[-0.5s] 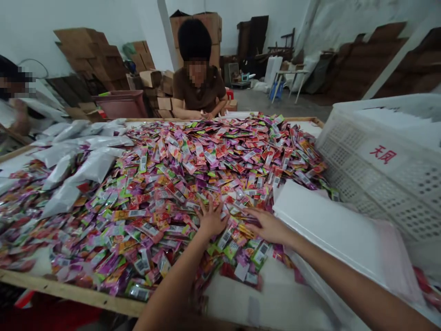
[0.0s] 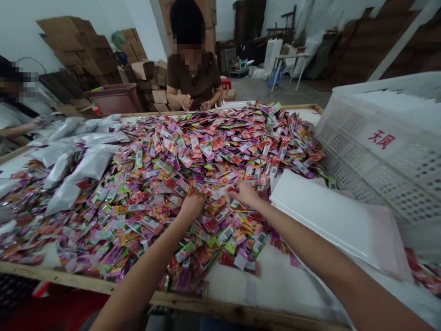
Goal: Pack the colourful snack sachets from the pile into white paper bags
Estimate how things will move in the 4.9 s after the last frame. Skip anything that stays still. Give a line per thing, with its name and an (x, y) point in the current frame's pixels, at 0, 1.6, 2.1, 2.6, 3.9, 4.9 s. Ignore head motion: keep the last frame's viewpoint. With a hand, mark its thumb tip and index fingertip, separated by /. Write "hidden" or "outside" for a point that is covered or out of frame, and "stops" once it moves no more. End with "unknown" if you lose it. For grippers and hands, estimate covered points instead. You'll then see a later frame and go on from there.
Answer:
handful of colourful snack sachets: hidden (242, 183) (240, 203) (252, 187) (255, 205) (251, 208)
handful of colourful snack sachets: hidden (207, 201) (217, 205) (209, 181) (196, 223) (218, 211)
left hand: (198, 205)/(206, 204) (211, 202)/(210, 199) (223, 214)/(216, 209) (222, 189)/(217, 182) (198, 231)/(202, 226) (217, 230)/(212, 218)
right hand: (234, 194)/(234, 192) (242, 187)/(242, 183) (246, 209)/(244, 205) (249, 193)/(250, 188) (255, 216)/(248, 207) (244, 217)/(248, 214)

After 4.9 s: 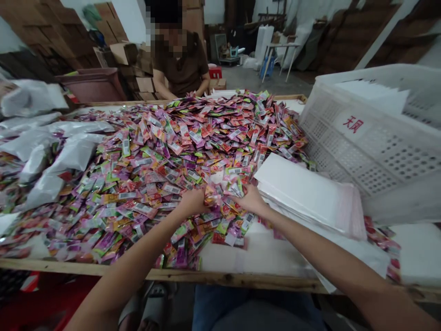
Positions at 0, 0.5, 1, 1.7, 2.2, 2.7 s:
handful of colourful snack sachets: (239, 190) (249, 173) (230, 193) (255, 177) (259, 200) (221, 194)
handful of colourful snack sachets: (209, 195) (209, 191) (213, 194) (213, 266) (155, 225) (204, 202)
left hand: (208, 212)/(203, 202) (209, 202)/(206, 200) (218, 215)/(221, 208) (221, 246)/(223, 249) (179, 221)/(183, 232) (207, 214)/(203, 211)
right hand: (233, 199)/(237, 196) (242, 183)/(245, 178) (239, 203)/(234, 195) (245, 185)/(250, 185) (247, 205)/(254, 206) (230, 202)/(227, 196)

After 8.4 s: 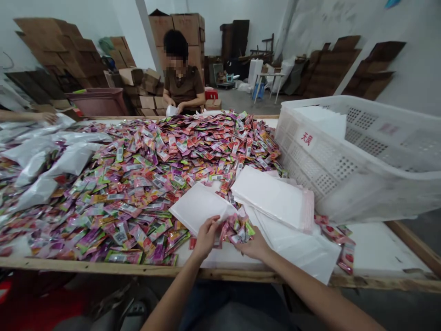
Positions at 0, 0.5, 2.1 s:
white paper bag: (201, 210) (195, 208) (195, 194)
handful of colourful snack sachets: (236, 230) (229, 222) (224, 214)
right hand: (234, 242)/(235, 238) (224, 232)/(226, 214) (221, 223)/(220, 215)

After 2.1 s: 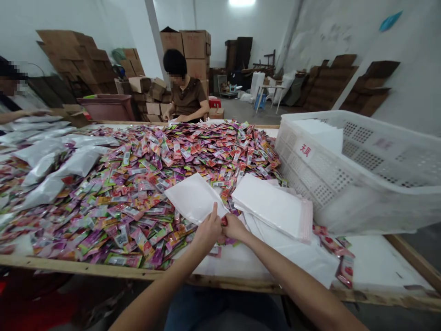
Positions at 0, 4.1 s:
white paper bag: (196, 200) (221, 251)
left hand: (217, 226)/(223, 229) (228, 303)/(229, 303)
right hand: (221, 230)/(220, 222) (222, 310)/(219, 306)

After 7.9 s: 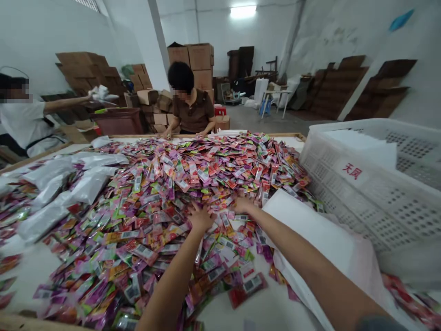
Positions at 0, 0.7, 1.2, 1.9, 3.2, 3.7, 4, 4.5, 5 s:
small bunch of colourful snack sachets: hidden hidden hidden (216, 231) (201, 240) (215, 260) (219, 245) (224, 224) (219, 280)
small bunch of colourful snack sachets: hidden hidden (235, 226) (241, 230) (247, 237) (252, 270) (261, 246) (253, 237) hidden
left hand: (214, 214)/(205, 204) (216, 224)/(218, 224) (224, 246)/(225, 243) (222, 236)/(219, 229) (204, 245)/(204, 239) (216, 267)/(214, 259) unknown
right hand: (231, 208)/(232, 198) (232, 221)/(229, 224) (239, 244)/(235, 230) (243, 241)/(239, 232) (254, 251)/(247, 246) (256, 279)/(248, 277) (266, 262)/(257, 256) (256, 248)/(250, 242) unknown

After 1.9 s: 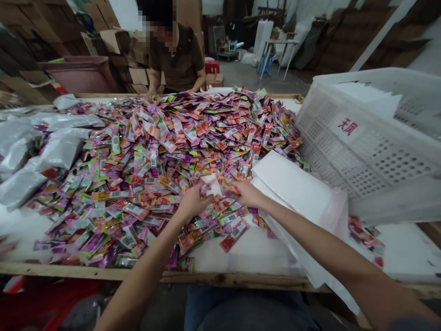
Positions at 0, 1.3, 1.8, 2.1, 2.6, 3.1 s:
small bunch of colourful snack sachets: (205, 189) (189, 196) (204, 214) (208, 202) (213, 184) (208, 229)
small bunch of colourful snack sachets: (229, 188) (234, 194) (237, 220) (247, 200) (240, 194) hidden
left hand: (210, 193)/(208, 188) (192, 200)/(192, 196) (205, 219)/(203, 213) unknown
right hand: (231, 197)/(228, 190) (240, 204)/(234, 200) (240, 226)/(234, 225) (250, 213)/(242, 208) (242, 202)/(237, 198) unknown

